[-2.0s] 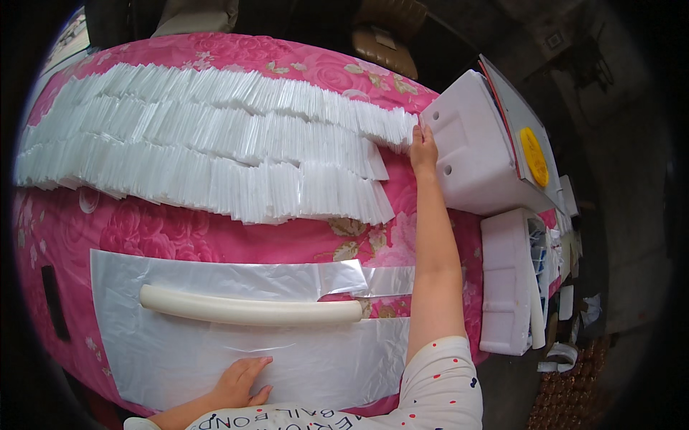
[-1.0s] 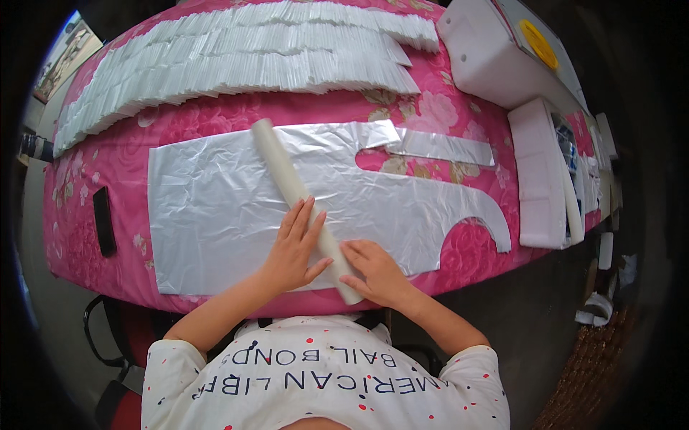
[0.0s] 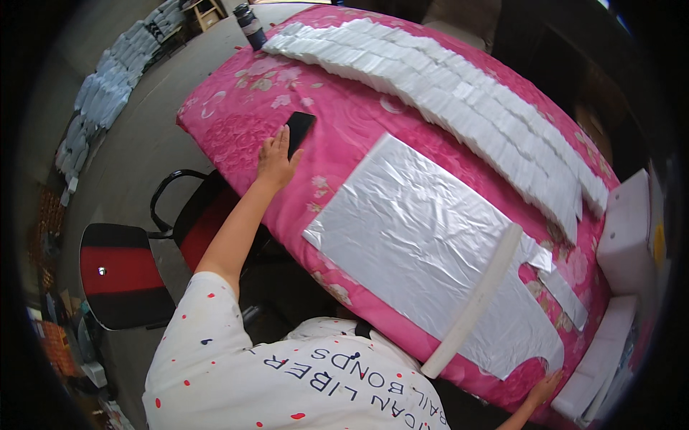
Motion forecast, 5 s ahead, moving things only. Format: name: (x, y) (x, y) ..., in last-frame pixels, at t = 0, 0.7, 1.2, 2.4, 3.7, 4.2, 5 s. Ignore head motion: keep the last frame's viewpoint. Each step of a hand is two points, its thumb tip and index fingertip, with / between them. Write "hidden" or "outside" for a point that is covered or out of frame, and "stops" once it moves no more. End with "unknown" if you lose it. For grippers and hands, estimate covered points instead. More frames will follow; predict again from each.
white plastic apron: (431, 253) (438, 252) (438, 253) (450, 264) (453, 260) (426, 240) (427, 240)
left hand: (300, 153)/(285, 130) (404, 295)/(425, 260) (457, 358)/(489, 333) (463, 302)/(482, 281) (459, 311)/(480, 286) (460, 304)/(479, 276) (493, 220)/(489, 216)
right hand: (551, 375)/(561, 370) (554, 377)/(559, 374) (552, 375)/(553, 379) (426, 366)/(434, 372) (567, 247)/(582, 232) (355, 213)/(370, 192) (452, 324)/(468, 293)

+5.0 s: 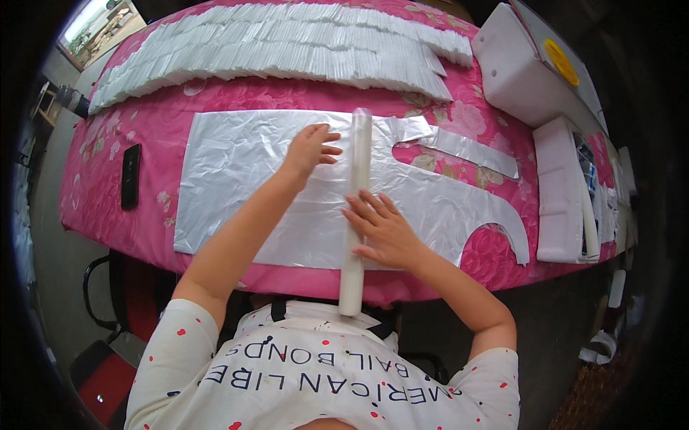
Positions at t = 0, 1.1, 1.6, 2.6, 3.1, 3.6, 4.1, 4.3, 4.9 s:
white plastic tube: (356, 211) (196, 196) (279, 202) (281, 261) (301, 299) (326, 213) (334, 208) (418, 167) (342, 174)
white plastic apron: (282, 185) (194, 183) (283, 186) (303, 228) (365, 186) (336, 181) (327, 191) (325, 194) (329, 210)
left hand: (327, 126)/(328, 126) (208, 271)/(200, 248) (255, 251)/(270, 250) (254, 304)/(266, 307) (235, 322)/(241, 301) (311, 291)/(320, 245) (325, 302)/(326, 255) (317, 303)/(326, 256) (317, 304)/(333, 269)
right hand: (351, 249)/(347, 210) (176, 182)/(199, 151) (260, 189)/(276, 174) (356, 157)/(357, 160) (419, 127)/(420, 132) (362, 133)/(367, 134) (346, 224)/(344, 193) (418, 186)/(426, 162) (354, 187)/(347, 160)

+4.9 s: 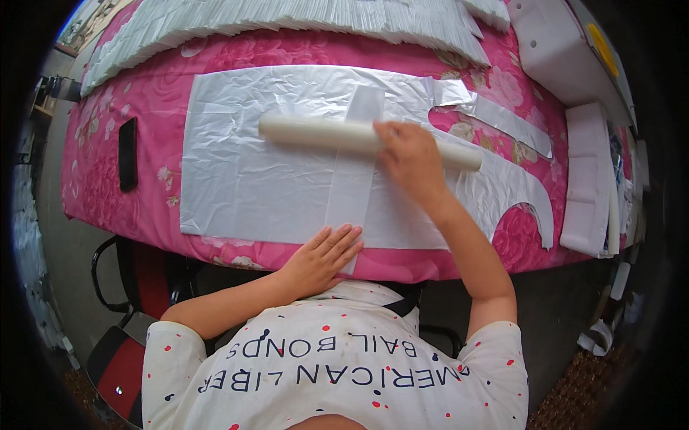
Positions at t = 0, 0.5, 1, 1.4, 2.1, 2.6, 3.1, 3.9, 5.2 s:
white plastic tube: (371, 139) (381, 101) stops
white plastic apron: (354, 177) (352, 186) (352, 197) (361, 154) (359, 194) (357, 196) (363, 154) (364, 161) (366, 173)
left hand: (340, 280)/(358, 243) (321, 271)/(337, 261) (333, 261)/(346, 199) (346, 214)/(346, 165) (332, 212)/(342, 196) (335, 213)/(349, 199) (354, 208)/(361, 168) (340, 197)/(360, 175) (377, 216)/(361, 151)
right hand: (385, 153)/(379, 123) (376, 224)/(348, 203) (368, 218)/(358, 204) (370, 176)/(372, 189) (375, 215)/(370, 203) (374, 212)/(367, 199) (373, 175)/(378, 189) (384, 182)/(371, 165) (367, 192)/(378, 193)

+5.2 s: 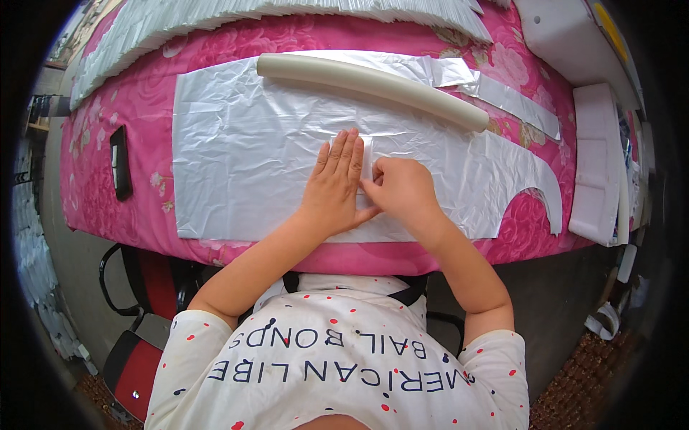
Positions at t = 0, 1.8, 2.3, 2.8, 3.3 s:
white plastic tube: (375, 83) (375, 83) (375, 83) (375, 89) (403, 192)
white plastic apron: (364, 161) (511, 51) stops
white plastic apron: (312, 148) (312, 148) (312, 148) (412, 169) (371, 153)
left hand: (378, 206)/(356, 139) (325, 220)/(331, 181) (341, 215)/(341, 165) (379, 105)/(401, 76) (390, 228)/(418, 208)
right hand: (365, 182)/(377, 181) (422, 145)/(431, 117) (512, 189)/(525, 167) (546, 197)/(549, 194) (466, 201)/(474, 195)

